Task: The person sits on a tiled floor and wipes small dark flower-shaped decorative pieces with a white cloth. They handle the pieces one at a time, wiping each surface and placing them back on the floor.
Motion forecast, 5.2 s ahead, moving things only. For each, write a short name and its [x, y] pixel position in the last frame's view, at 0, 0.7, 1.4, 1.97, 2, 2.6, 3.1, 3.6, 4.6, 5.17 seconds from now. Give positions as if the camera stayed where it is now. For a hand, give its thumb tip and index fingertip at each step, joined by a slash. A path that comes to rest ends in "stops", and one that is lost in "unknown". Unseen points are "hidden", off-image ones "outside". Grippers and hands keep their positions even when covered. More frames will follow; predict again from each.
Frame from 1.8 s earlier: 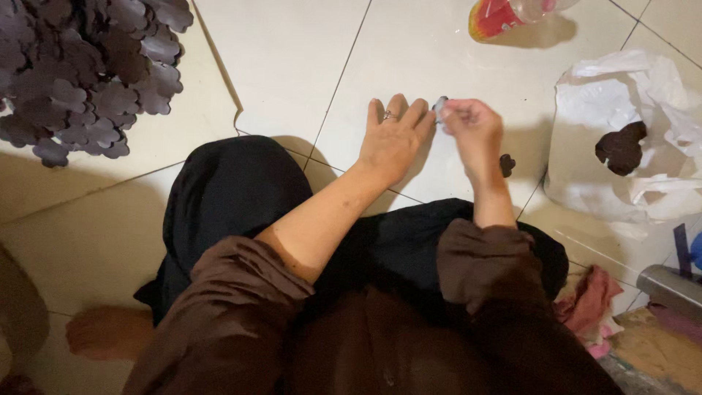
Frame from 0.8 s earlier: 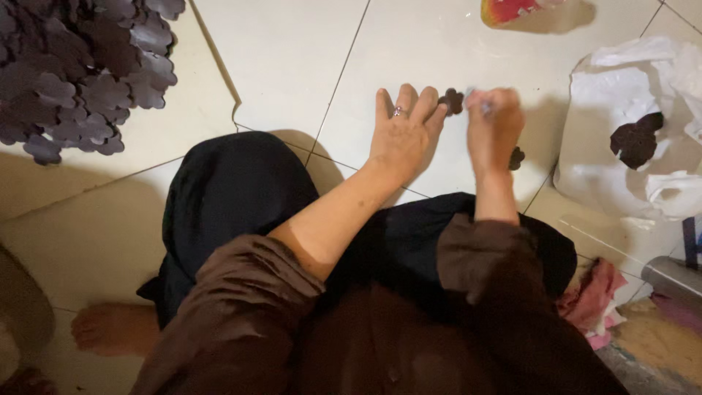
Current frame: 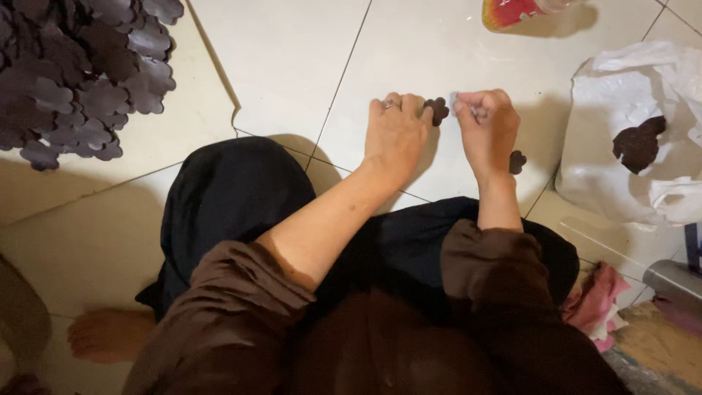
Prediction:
small white cloth: [456, 102] [439, 107] [442, 104] [444, 104] [443, 102] [444, 110] [461, 98] [466, 110] outside outside
small dark flower-shaped piece: [437, 111] [433, 113] [435, 115] [434, 114] [434, 114] [433, 114] [435, 114] [436, 114] [450, 111] [455, 110]
plastic bottle with red label and yellow cap: [529, 3] [529, 3] [529, 3] [529, 3] [529, 3] [529, 3] [529, 3] [529, 3] [565, 24] [589, 25]
left hand: [414, 135]/[420, 114] [415, 148]/[425, 110] [418, 150]/[426, 110] [420, 149]/[424, 110] [420, 149]/[424, 110] [417, 152]/[424, 112] [419, 148]/[422, 110] [421, 143]/[425, 109] [431, 147]/[442, 106] [428, 155]/[446, 106]
right hand: [457, 100]/[460, 97] [440, 105]/[440, 105] [443, 99]/[444, 98] [444, 98]/[448, 97] [442, 98]/[447, 99] [441, 104]/[449, 106] [453, 91]/[462, 96] [452, 92]/[459, 94] [581, 23]/outside [600, 33]/outside

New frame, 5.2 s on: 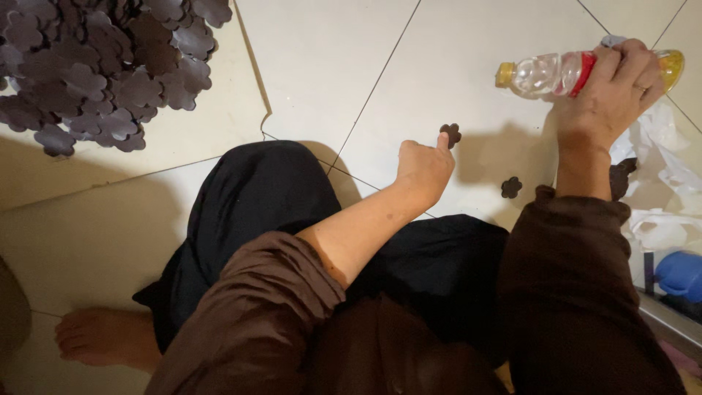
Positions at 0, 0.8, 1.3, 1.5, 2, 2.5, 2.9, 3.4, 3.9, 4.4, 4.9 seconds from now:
small white cloth: [612, 42] [579, 51] [557, 57] [547, 60] [482, 94] [454, 124] [452, 117] [452, 124] [445, 126] stops
plastic bottle with red label and yellow cap: [581, 75] [576, 26] [540, 27] [523, 27] stops
left hand: [423, 174]/[443, 130] [428, 173]/[444, 128] [432, 170]/[444, 127] [430, 173]/[445, 129] [428, 168]/[443, 129] [429, 169]/[438, 128] [429, 165]/[439, 128] [433, 162]/[436, 127] [430, 165]/[435, 128] stops
right hand: [582, 81]/[598, 50] [535, 34]/outside unknown

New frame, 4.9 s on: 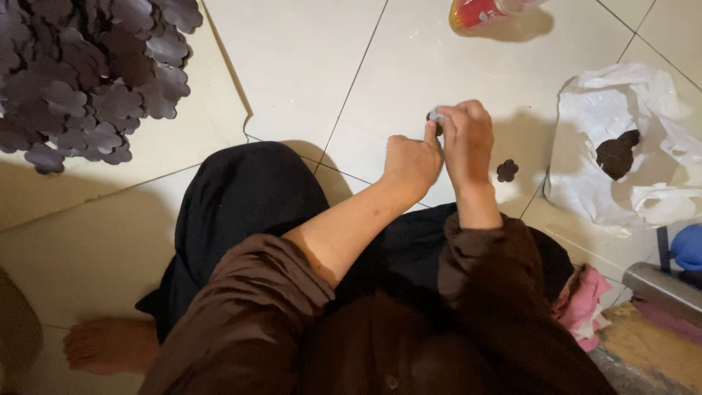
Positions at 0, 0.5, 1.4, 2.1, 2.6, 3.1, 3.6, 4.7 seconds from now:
small white cloth: [438, 115] [443, 113] [444, 126] [440, 133] [441, 136] [441, 120] [432, 113] [443, 117]
left hand: [426, 156]/[428, 117] [426, 152]/[428, 113] [427, 148]/[428, 113] [426, 151]/[427, 108] [427, 145]/[430, 104] [425, 146]/[428, 105] [419, 149]/[424, 111] [415, 133]/[416, 137]
right hand: [442, 114]/[438, 108] [447, 112]/[444, 107] [448, 116]/[451, 113] [439, 130]/[440, 127] [438, 131]/[439, 129] [436, 119]/[437, 114] [437, 109]/[434, 101] [443, 114]/[446, 109]

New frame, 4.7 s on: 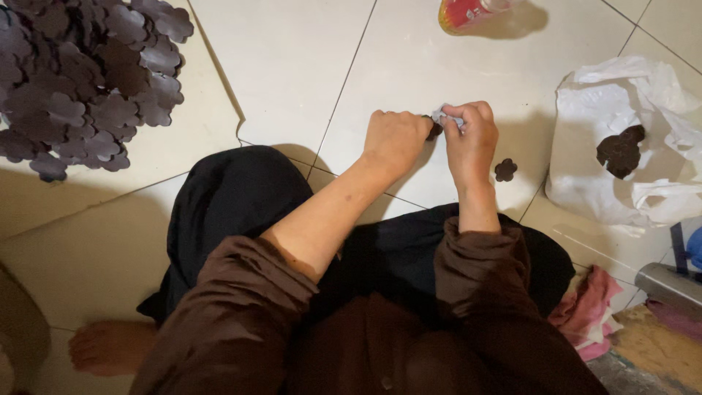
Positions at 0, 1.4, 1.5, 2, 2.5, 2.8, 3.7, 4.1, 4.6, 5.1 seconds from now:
small white cloth: [443, 117] [440, 117] [439, 120] [438, 139] [439, 141] [438, 133] [432, 143] [437, 121] [432, 110] [449, 96]
small dark flower-shaped piece: [432, 129] [428, 117] [428, 117] [432, 118] [433, 117] [433, 115] [432, 118] [425, 123] [427, 129] [430, 141]
left hand: [415, 134]/[417, 138] [418, 140]/[422, 124] [422, 138]/[421, 125] [421, 146]/[419, 124] [421, 145]/[424, 121] [418, 148]/[422, 123] [418, 151]/[419, 129] [417, 139]/[419, 131] [419, 135]/[413, 141] [423, 140]/[430, 129]
right hand: [443, 114]/[446, 110] [437, 122]/[447, 117] [432, 123]/[438, 121] [436, 133]/[440, 134] [432, 133]/[436, 134] [430, 124]/[434, 122] [423, 136]/[433, 137] [433, 116]/[435, 111] [440, 110]/[441, 103] [453, 102]/[452, 94]

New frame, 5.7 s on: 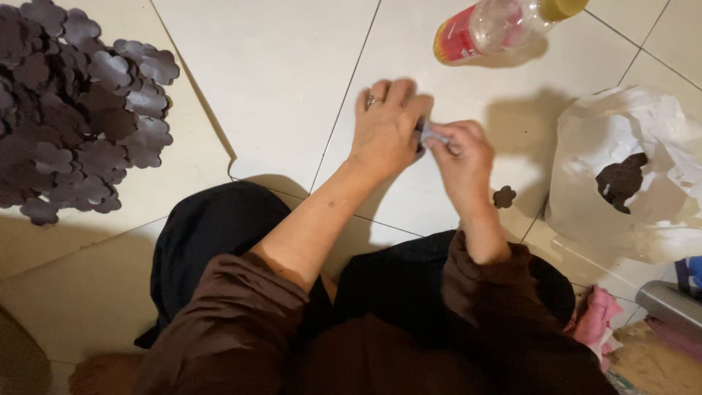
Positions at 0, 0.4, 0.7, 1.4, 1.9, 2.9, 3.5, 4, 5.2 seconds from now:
small white cloth: [431, 134] [420, 139] [421, 139] [412, 116] [414, 132] [431, 131] [432, 128] [450, 129] [453, 140]
small dark flower-shaped piece: [420, 134] [415, 135] [410, 144] [403, 129] [410, 145] [422, 148] stops
left hand: [415, 142]/[425, 102] [406, 141]/[402, 64] [405, 145]/[402, 68] [400, 134]/[390, 49] [403, 145]/[397, 61] [416, 145]/[404, 67] stops
right hand: [431, 137]/[437, 125] [421, 142]/[425, 137] [422, 142]/[426, 139] [409, 121]/[414, 107] [412, 136]/[414, 127] [427, 138]/[436, 132] [428, 130]/[441, 128] [436, 130]/[452, 131] [442, 146]/[459, 142]

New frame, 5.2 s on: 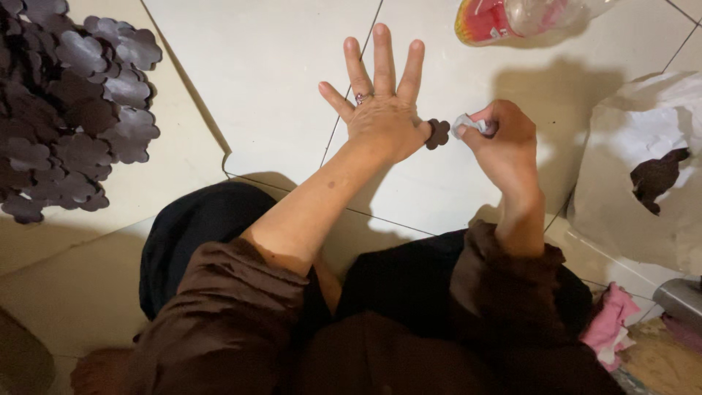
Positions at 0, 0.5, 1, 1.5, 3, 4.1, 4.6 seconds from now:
small white cloth: [467, 125] [448, 123] [458, 114] [471, 105] [431, 141] [439, 137] [440, 120]
small dark flower-shaped piece: [437, 134] [434, 138] [435, 135] [440, 137] [425, 120] stops
left hand: [424, 131]/[417, 43] [419, 129]/[417, 42] [422, 134]/[414, 44] [433, 123]/[445, 106] [417, 111]/[407, 96] [424, 110]/[426, 105] [417, 108]/[406, 97]
right hand: [455, 131]/[474, 127] [447, 122]/[465, 120] [449, 116]/[465, 116] [463, 105]/[477, 104] [427, 141]/[442, 141] [439, 139]/[451, 138] [435, 123]/[445, 125]

